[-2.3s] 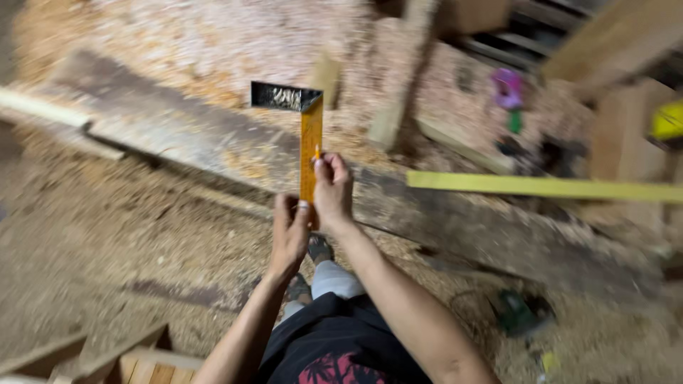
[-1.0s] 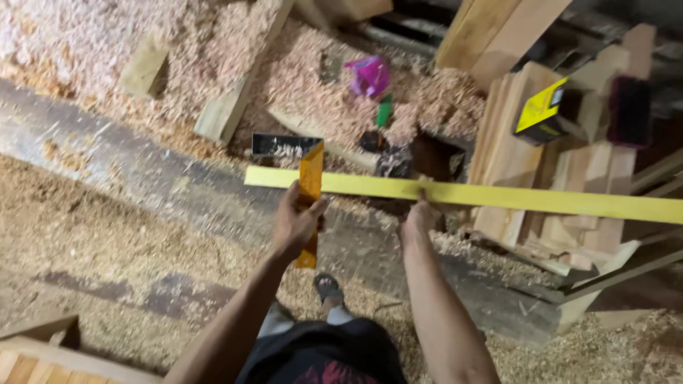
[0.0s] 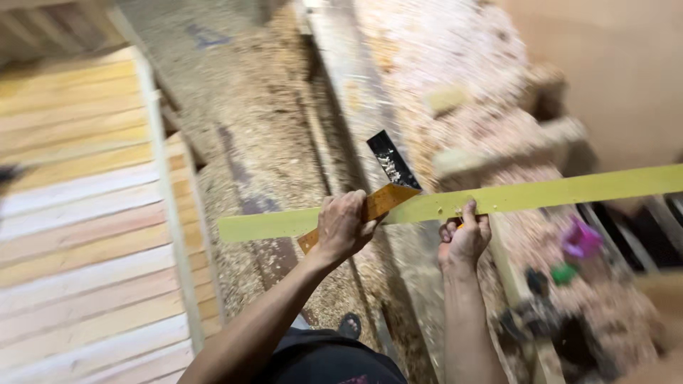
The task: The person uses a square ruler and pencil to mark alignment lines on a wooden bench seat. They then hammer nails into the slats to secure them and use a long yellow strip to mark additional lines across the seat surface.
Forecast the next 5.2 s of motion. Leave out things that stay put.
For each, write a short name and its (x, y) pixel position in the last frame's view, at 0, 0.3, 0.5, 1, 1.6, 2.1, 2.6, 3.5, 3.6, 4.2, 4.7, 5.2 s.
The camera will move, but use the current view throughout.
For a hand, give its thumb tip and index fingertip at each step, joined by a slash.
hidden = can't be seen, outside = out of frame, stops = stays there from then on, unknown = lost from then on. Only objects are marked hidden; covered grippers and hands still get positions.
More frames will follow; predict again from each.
orange and black try square: (376, 205) (258, 185) (179, 199) (68, 253) (126, 304) (151, 302) (153, 263) (200, 161) (180, 173) (158, 263) (152, 274) (147, 287)
orange pencil: hidden hidden hidden hidden hidden hidden hidden hidden hidden (137, 235) (139, 253) (143, 242)
long yellow strip: (470, 203) (344, 152) (263, 141) (137, 158) (154, 236) (164, 233) stops
left hand: (381, 213)/(362, 212) (264, 190)/(245, 210) (191, 208)/(175, 224) (81, 246)/(59, 266) (137, 297)/(120, 316) (157, 304)/(130, 312) (157, 265)/(136, 270) (168, 153)/(201, 147) (154, 172)/(182, 168) (148, 273)/(125, 271) (145, 288)/(134, 271) (152, 270)/(121, 286)
right hand: (472, 203)/(468, 207) (338, 148)/(338, 155) (251, 142)/(252, 149) (119, 170)/(130, 174) (136, 235)/(134, 239) (151, 243)/(149, 247) (155, 222)/(156, 232) (214, 179)/(211, 185) (193, 193)/(192, 198) (130, 240)/(138, 244) (124, 246)/(125, 254) (140, 241)/(145, 244)

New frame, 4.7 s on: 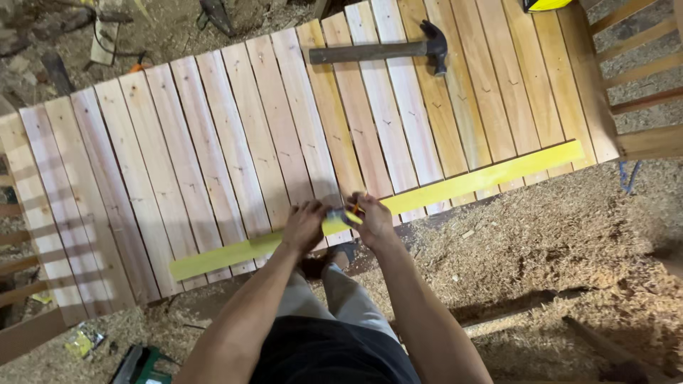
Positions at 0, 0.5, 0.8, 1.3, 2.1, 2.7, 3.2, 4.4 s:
orange and black try square: (331, 215) (318, 213) (305, 214) (293, 218) stops
orange pencil: (352, 208) (366, 198) (339, 203) (243, 220) outside outside outside outside
left hand: (316, 217)/(334, 203) (334, 221)/(320, 191) (326, 207)/(319, 189) (243, 224)/(249, 222) outside outside outside outside
right hand: (360, 193)/(352, 192) (366, 198)/(364, 197) (343, 196)/(346, 193) (260, 227)/(259, 227) (29, 294)/(32, 282) outside outside outside

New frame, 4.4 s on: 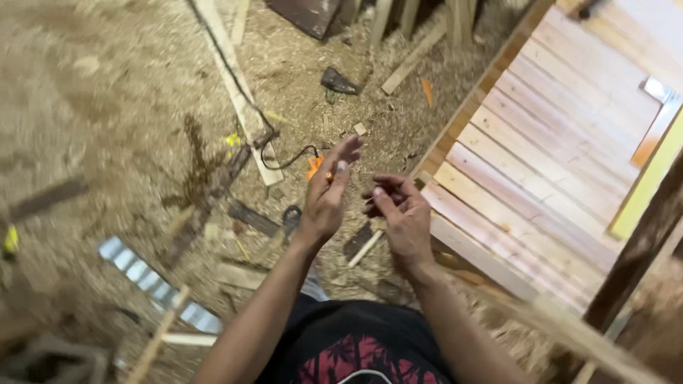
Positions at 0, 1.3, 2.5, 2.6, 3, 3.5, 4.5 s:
orange pencil: (329, 176) outside outside outside outside outside outside
claw hammer: (585, 9) (585, 9) (585, 9) (585, 9) (585, 9) (596, 6) outside
left hand: (343, 163)/(353, 137) outside outside outside outside outside outside
right hand: (378, 191)/(375, 179) outside outside outside outside outside/(606, 10) outside

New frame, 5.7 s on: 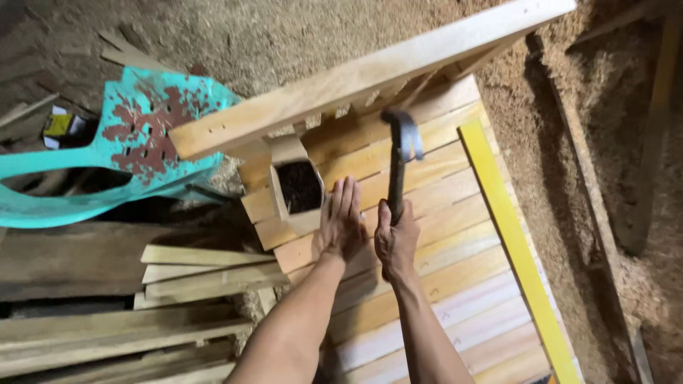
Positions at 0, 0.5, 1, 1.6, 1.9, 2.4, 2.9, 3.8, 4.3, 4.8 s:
orange pencil: (362, 217) (362, 216) (362, 216) (362, 215) (362, 217) (366, 222) (374, 238) (381, 254) (385, 262) (384, 262)
claw hammer: (398, 176) (385, 178) (453, 264) (431, 266) (424, 253) (412, 282) (422, 281) (445, 320) (448, 321) (438, 312)
left hand: (360, 218)/(354, 183) (363, 214)/(354, 181) (362, 213)/(355, 181) (361, 213)/(355, 181) (361, 214)/(354, 182) (366, 219)/(357, 190) (374, 234)/(371, 205) (373, 239)/(369, 211) (382, 258)/(384, 230) (384, 259)/(384, 229)
right hand: (384, 200)/(389, 206) (374, 197)/(382, 206) (417, 300)/(422, 297) (408, 289)/(416, 279) (401, 279)/(405, 278) (394, 301)/(400, 302) (408, 300)/(406, 307) (411, 346)/(415, 345) (415, 348)/(420, 348) (416, 335)/(417, 336)

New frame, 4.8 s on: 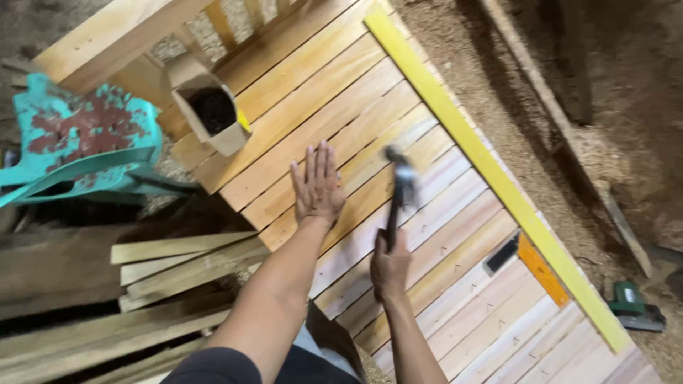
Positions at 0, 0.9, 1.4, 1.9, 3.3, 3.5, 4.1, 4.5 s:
orange pencil: (338, 179) (359, 208) (357, 206) (360, 205) hidden hidden hidden hidden
claw hammer: (397, 203) (431, 246) (422, 233) (397, 228) (430, 238) (415, 243) (429, 268) (481, 287)
left hand: (338, 176)/(328, 146) (358, 204)/(353, 173) (358, 201)/(353, 169) (360, 202)/(354, 170) (371, 214)/(361, 181) (371, 215)/(361, 181) (396, 239)/(385, 204) (397, 237)/(386, 203)
right hand: (382, 230)/(386, 234) (406, 264)/(409, 259) (403, 256)/(405, 256) (386, 245)/(389, 255) (410, 263)/(412, 269) (406, 263)/(409, 263) (425, 287)/(428, 287) (450, 301)/(447, 299)

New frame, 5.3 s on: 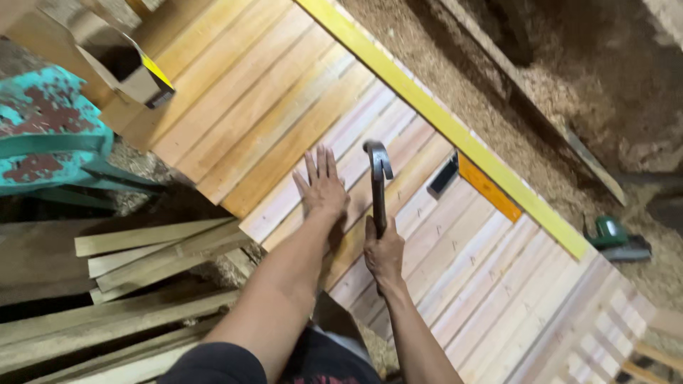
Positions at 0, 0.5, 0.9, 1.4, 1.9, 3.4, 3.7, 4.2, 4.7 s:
claw hammer: (379, 195) (439, 218) (411, 203) (400, 207) (402, 209) (416, 230) (435, 226) (409, 227) (459, 243)
left hand: (344, 183)/(327, 150) (361, 197)/(347, 166) (360, 196)/(345, 163) (360, 193)/(347, 163) (361, 194)/(348, 163) (375, 210)/(364, 182) (377, 206)/(365, 179) (377, 210)/(364, 181) (385, 213)/(375, 184)
right hand: (369, 220)/(375, 224) (405, 247)/(403, 251) (400, 231)/(402, 240) (391, 235)/(395, 243) (389, 238)/(393, 242) (412, 246)/(417, 253) (416, 251)/(419, 260) (403, 250)/(407, 256) (439, 274)/(434, 278)

